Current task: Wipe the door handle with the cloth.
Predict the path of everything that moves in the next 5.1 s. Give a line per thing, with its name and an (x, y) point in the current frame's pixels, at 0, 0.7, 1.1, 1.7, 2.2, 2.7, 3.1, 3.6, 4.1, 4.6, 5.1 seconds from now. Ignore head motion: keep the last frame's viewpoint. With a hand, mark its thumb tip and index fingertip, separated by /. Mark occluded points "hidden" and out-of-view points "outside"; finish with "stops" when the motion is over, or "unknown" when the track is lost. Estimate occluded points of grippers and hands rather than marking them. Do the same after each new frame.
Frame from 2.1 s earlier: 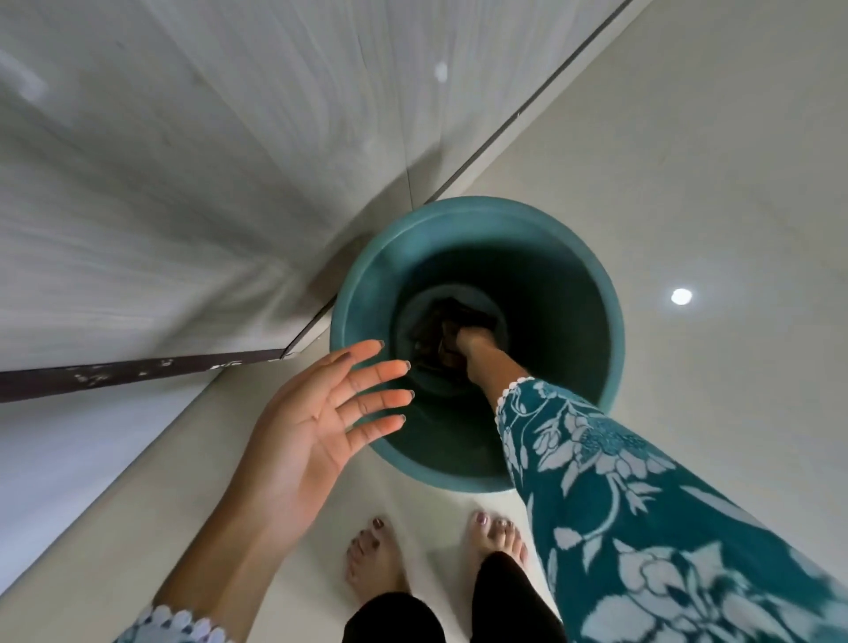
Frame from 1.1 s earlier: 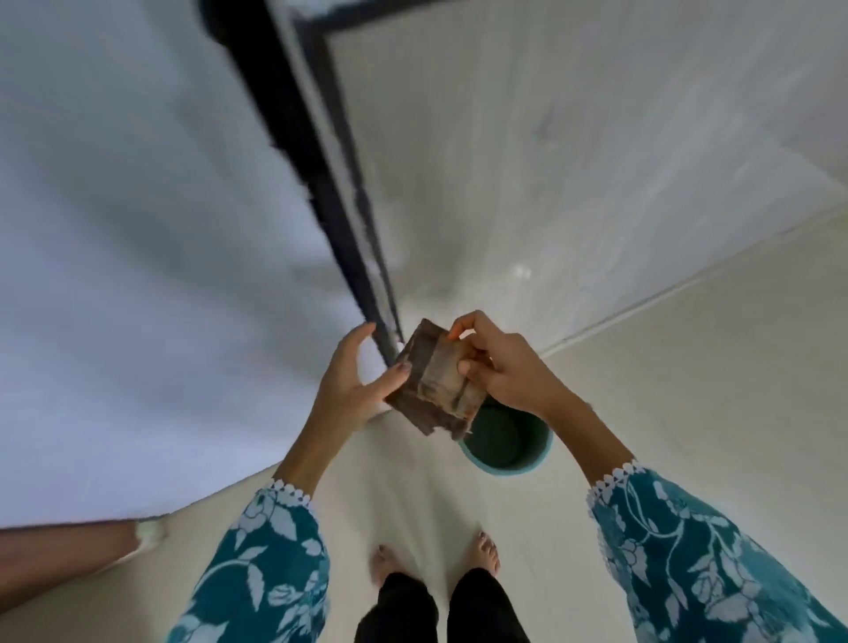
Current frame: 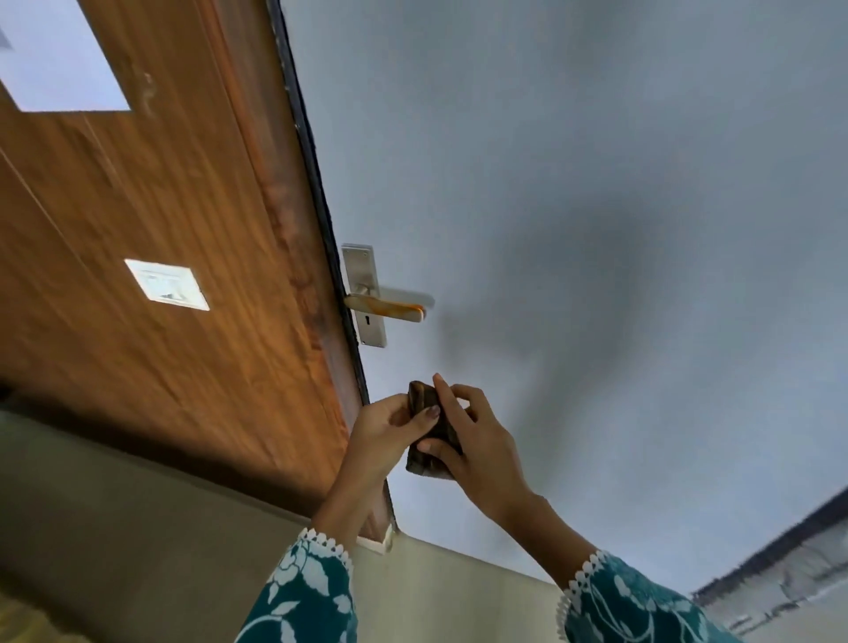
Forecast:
brown plaid cloth: (429, 428) (419, 330) (353, 285) (375, 299) (359, 296) (392, 311) (402, 317) (419, 323) (421, 329) (411, 353) (387, 357)
left hand: (437, 408)/(437, 405) (286, 272)/(272, 243) (297, 256)/(283, 226) (298, 262)/(276, 226) stops
right hand: (420, 432)/(433, 377) (414, 326)/(410, 295) (360, 302)/(344, 277) (383, 310)/(372, 293) (365, 304)/(356, 289) (341, 295)/(338, 289) (397, 323)/(393, 300) (421, 316)/(411, 304) (428, 322)/(410, 302) (422, 336)/(425, 312) (399, 336)/(401, 320)

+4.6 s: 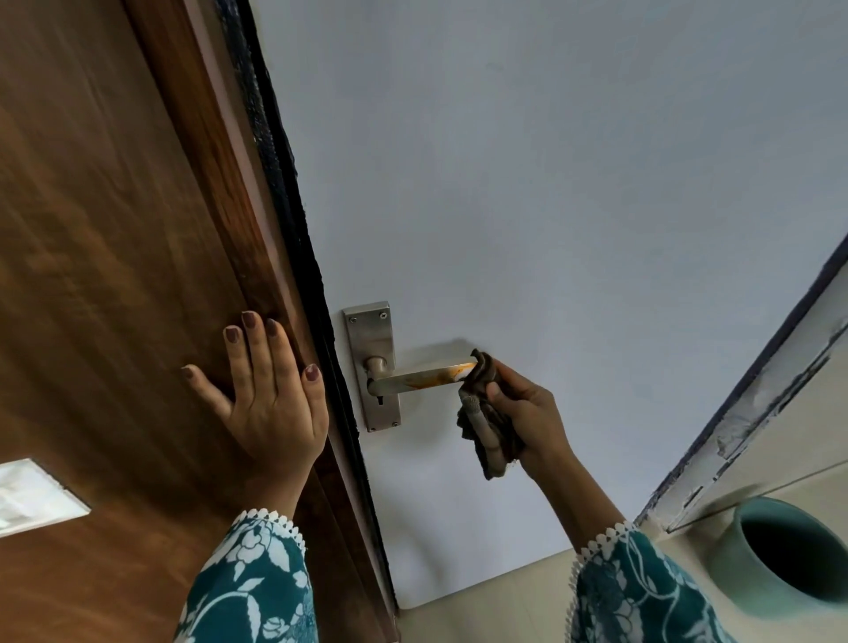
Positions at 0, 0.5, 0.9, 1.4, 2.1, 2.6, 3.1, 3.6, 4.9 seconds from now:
brown plaid cloth: (485, 418) (439, 435) (386, 448) (380, 444) (355, 429) (458, 453) (456, 398) (467, 401) (366, 413)
right hand: (490, 390)/(478, 360) (446, 402)/(434, 381) (389, 405)/(374, 395) (380, 399)/(353, 401) (349, 402)/(331, 406) (467, 432)/(465, 401) (459, 393)/(474, 365) (468, 395)/(480, 363) (371, 411)/(373, 388)

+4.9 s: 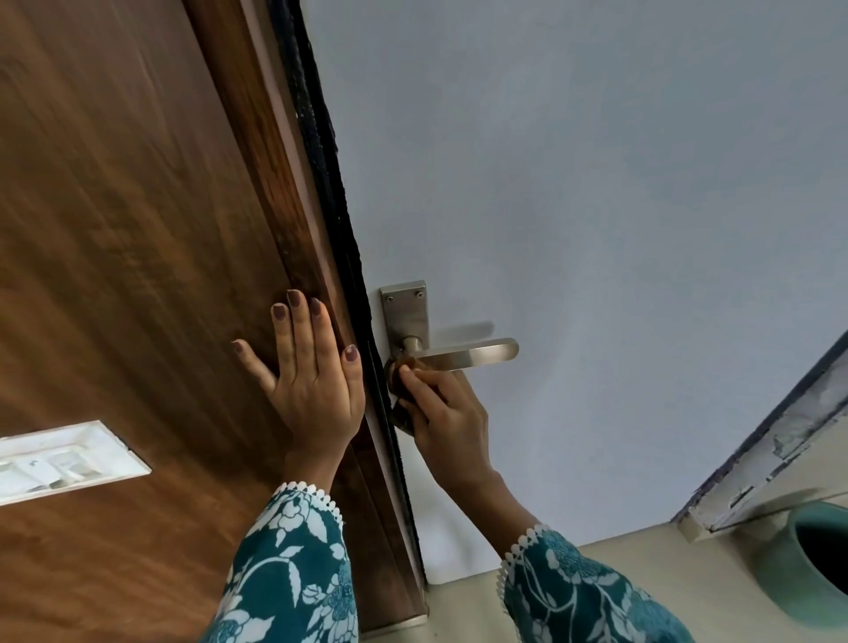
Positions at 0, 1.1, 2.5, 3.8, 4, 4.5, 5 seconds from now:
brown plaid cloth: (401, 392) (490, 435) (438, 348) (482, 353) (469, 357) (468, 358) (498, 367)
left hand: (344, 342)/(310, 298) (479, 437)/(469, 432) (334, 305)/(292, 254) (336, 310)/(300, 263) (342, 312)/(313, 265) (339, 321)/(305, 270) (331, 328)/(298, 276)
right hand: (407, 390)/(409, 368) (511, 411)/(483, 384) (405, 367)/(396, 337) (493, 352)/(479, 333) (471, 354)/(466, 333) (474, 355)/(465, 333) (509, 346)/(496, 347)

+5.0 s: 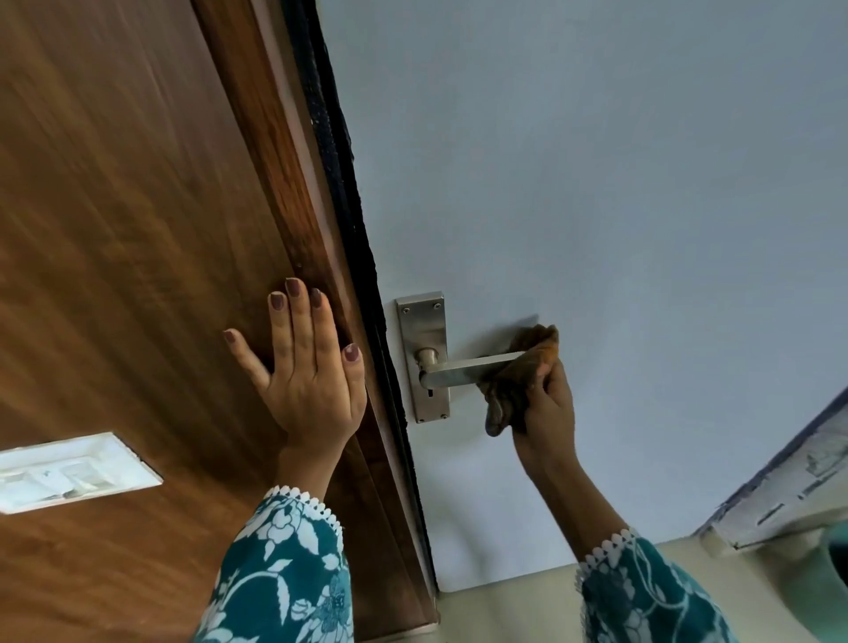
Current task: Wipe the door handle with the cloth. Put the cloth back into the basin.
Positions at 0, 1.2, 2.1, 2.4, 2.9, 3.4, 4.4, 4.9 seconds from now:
brown plaid cloth: (517, 381) (453, 400) (419, 377) (446, 378) (501, 371) (575, 397) (583, 461) outside
left hand: (344, 342)/(311, 289) (346, 344)/(314, 291) (342, 341)/(311, 290) (342, 344)/(313, 293) (344, 345)/(314, 292) (341, 338)/(309, 284) (559, 456)/(558, 450) (820, 405)/(812, 410)
right hand: (530, 359)/(515, 360) (466, 390)/(461, 367) (426, 379)/(422, 344) (462, 374)/(458, 342) (503, 381)/(501, 346) (568, 383)/(556, 364) (610, 448)/(586, 441) outside

